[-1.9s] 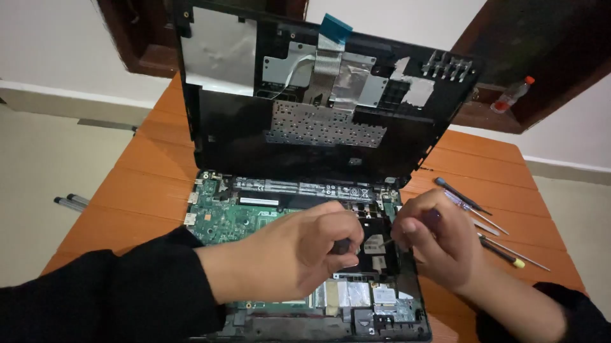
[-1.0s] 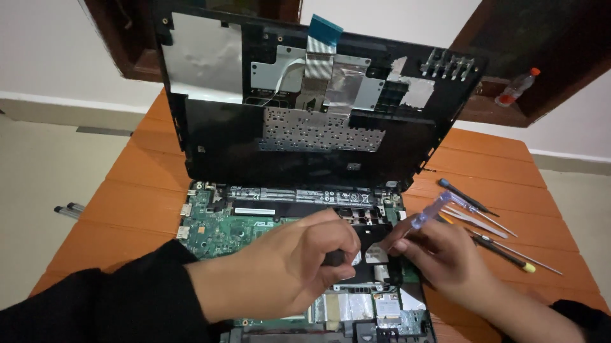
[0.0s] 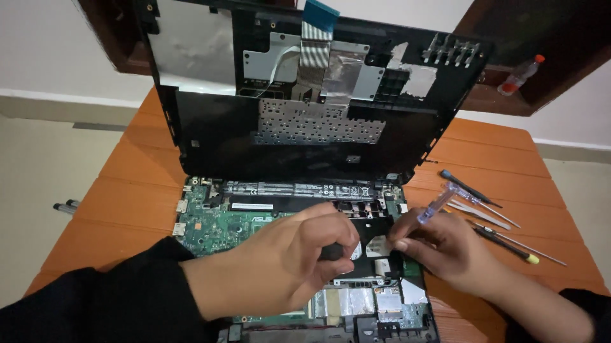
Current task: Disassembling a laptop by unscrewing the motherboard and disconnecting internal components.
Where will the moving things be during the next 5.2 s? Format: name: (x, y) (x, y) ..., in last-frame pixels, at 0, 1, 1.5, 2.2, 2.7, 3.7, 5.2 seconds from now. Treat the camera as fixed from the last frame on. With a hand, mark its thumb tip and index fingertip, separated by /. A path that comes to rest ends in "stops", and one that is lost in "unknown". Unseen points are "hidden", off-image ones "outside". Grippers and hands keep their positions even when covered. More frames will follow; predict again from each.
black-handled screwdriver: (331, 252) (331, 248) (330, 249) (329, 249) (330, 249) (331, 295) (376, 255)
screwdriver with translucent purple handle: (427, 213) (425, 237) (424, 233) (426, 215) (393, 234) (375, 230) (446, 211)
left hand: (347, 263)/(347, 240) (349, 259)/(346, 239) (348, 258)/(347, 237) (345, 261)/(345, 234) (346, 260)/(346, 234) (356, 299)/(354, 290) (377, 266)/(386, 249)
right hand: (396, 241)/(394, 247) (394, 249)/(388, 250) (392, 244)/(388, 244) (424, 226)/(423, 232) (387, 257)/(397, 257) (400, 253)/(365, 267) (445, 228)/(441, 212)

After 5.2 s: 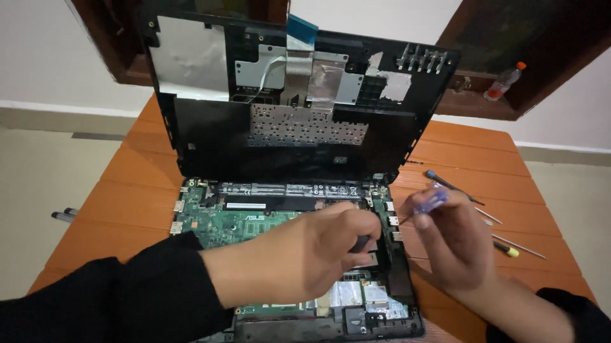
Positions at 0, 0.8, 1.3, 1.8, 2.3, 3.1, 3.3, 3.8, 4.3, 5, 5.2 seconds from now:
black-handled screwdriver: (359, 245) (337, 254) (337, 254) (338, 255) (333, 255) (324, 247) stops
screwdriver with translucent purple handle: (424, 205) (389, 247) (386, 255) (382, 251) (380, 242) (399, 228) (396, 227) (395, 227) (389, 223) (385, 212) (395, 213)
left hand: (360, 256)/(366, 239) (347, 268)/(347, 248) (346, 267)/(347, 249) (345, 267)/(351, 248) (341, 268)/(349, 251) (335, 257)/(337, 244) (336, 259)/(337, 244) (335, 257)/(337, 244) (336, 258)/(337, 243) (335, 253)/(338, 241) (333, 253)/(338, 239)
right hand: (423, 221)/(419, 206) (381, 258)/(386, 240) (377, 264)/(380, 241) (371, 261)/(378, 244) (370, 255)/(376, 241) (379, 227)/(372, 229) (377, 227)/(375, 229) (372, 226)/(361, 232) (367, 223)/(362, 231) (376, 226)/(385, 209) (385, 222)/(392, 210)

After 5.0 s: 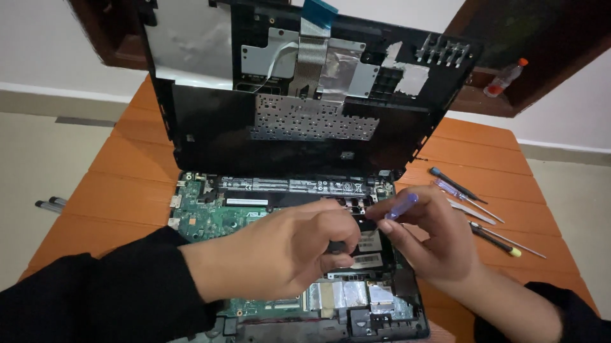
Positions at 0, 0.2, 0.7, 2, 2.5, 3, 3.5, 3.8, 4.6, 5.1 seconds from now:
screwdriver with translucent purple handle: (395, 212) (407, 213) (407, 223) (404, 217) (428, 239) (405, 246) (404, 250) stops
right hand: (385, 226)/(395, 208) (396, 222)/(403, 210) (394, 231)/(401, 220) (388, 220)/(392, 216) (407, 246)/(423, 234) (395, 253)/(404, 240) (392, 257)/(401, 242) (393, 257)/(401, 242) (393, 256)/(404, 246) (395, 260)/(406, 247)

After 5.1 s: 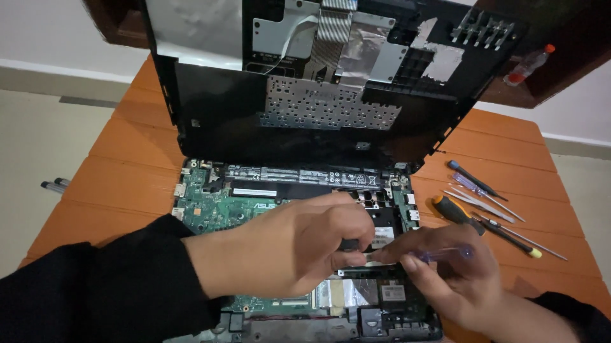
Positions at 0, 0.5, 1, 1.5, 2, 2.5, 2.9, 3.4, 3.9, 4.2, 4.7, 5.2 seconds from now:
black-handled screwdriver: (349, 245) (348, 245) (350, 245) (350, 243) (350, 244) (348, 245) (350, 245) (350, 245) (350, 243) (351, 242) (342, 229) (301, 273)
screwdriver with translucent purple handle: (430, 255) (422, 260) (417, 284) (424, 272) (420, 260) (427, 264) (422, 264) (430, 274) (417, 261) (413, 258) (408, 270) (481, 270)
left hand: (362, 259)/(366, 241) (362, 258)/(364, 243) (361, 259)/(365, 243) (360, 256)/(361, 240) (365, 257)/(365, 242) (361, 258)/(362, 244) (362, 259)/(367, 240) (359, 258)/(365, 241) (360, 255)/(366, 238) (365, 257)/(370, 240) (359, 245)/(356, 229) (316, 277)/(314, 265)
right hand: (414, 264)/(427, 251) (407, 266)/(415, 249) (397, 289)/(397, 276) (408, 274)/(411, 262) (406, 265)/(419, 258) (407, 263)/(402, 263) (400, 262)/(392, 266) (409, 275)/(390, 258) (398, 261)/(397, 269) (400, 265)/(409, 255) (381, 270)/(368, 265) (475, 255)/(469, 252)

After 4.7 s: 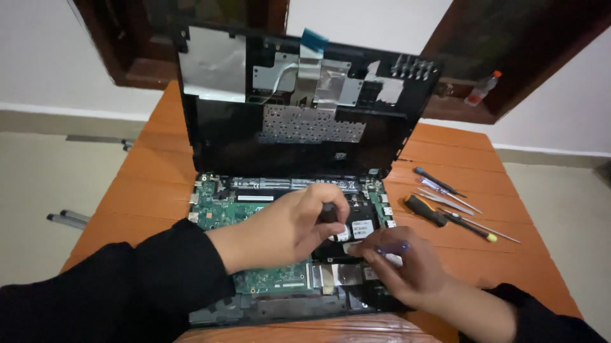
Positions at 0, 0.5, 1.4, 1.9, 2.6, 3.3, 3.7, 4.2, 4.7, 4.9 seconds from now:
black-handled screwdriver: (328, 214) (299, 238) (261, 265) (253, 226) (248, 237) (244, 230) (242, 228) (243, 235) (243, 227) (243, 224)
screwdriver with translucent purple handle: (384, 250) (432, 240) (381, 247) (346, 264) (307, 282) (320, 304) (329, 303) (323, 293) (311, 286) (310, 285)
left hand: (342, 226)/(338, 214) (310, 243)/(307, 228) (271, 274)/(280, 248) (264, 238)/(278, 216) (261, 249)/(265, 228) (258, 240)/(265, 222) (256, 240)/(263, 223) (253, 246)/(261, 226) (258, 235)/(264, 216) (259, 232)/(265, 213)
right hand: (362, 251)/(353, 250) (428, 229)/(422, 226) (387, 259)/(378, 250) unknown

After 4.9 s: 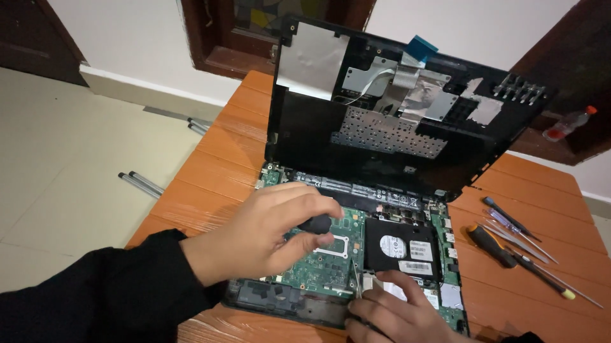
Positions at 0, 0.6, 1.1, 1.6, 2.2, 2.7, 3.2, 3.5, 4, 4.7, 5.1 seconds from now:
black-handled screwdriver: (316, 225) (306, 204) (299, 190) (302, 188) (290, 175) (291, 178) (299, 188) (303, 193) stops
screwdriver with translucent purple handle: (359, 297) (359, 296) (360, 296) (359, 295) (359, 295) (351, 298) (363, 285) (344, 315) (366, 302) (400, 268) (394, 248)
left hand: (331, 235)/(339, 218) (320, 218)/(331, 193) (316, 201)/(324, 181) (318, 198)/(330, 181) (307, 186)/(314, 164) (306, 188)/(311, 168) (315, 200)/(320, 180) (318, 205)/(324, 185) stops
right hand: (349, 321)/(349, 322) (349, 317)/(349, 321) (347, 316)/(347, 321) (347, 319)/(347, 321) (346, 318)/(347, 321) (348, 322)/(344, 312) (351, 319)/(349, 315) (355, 340)/(333, 322) (367, 334)/(350, 324) (402, 259)/(383, 263) (392, 234)/(380, 248)

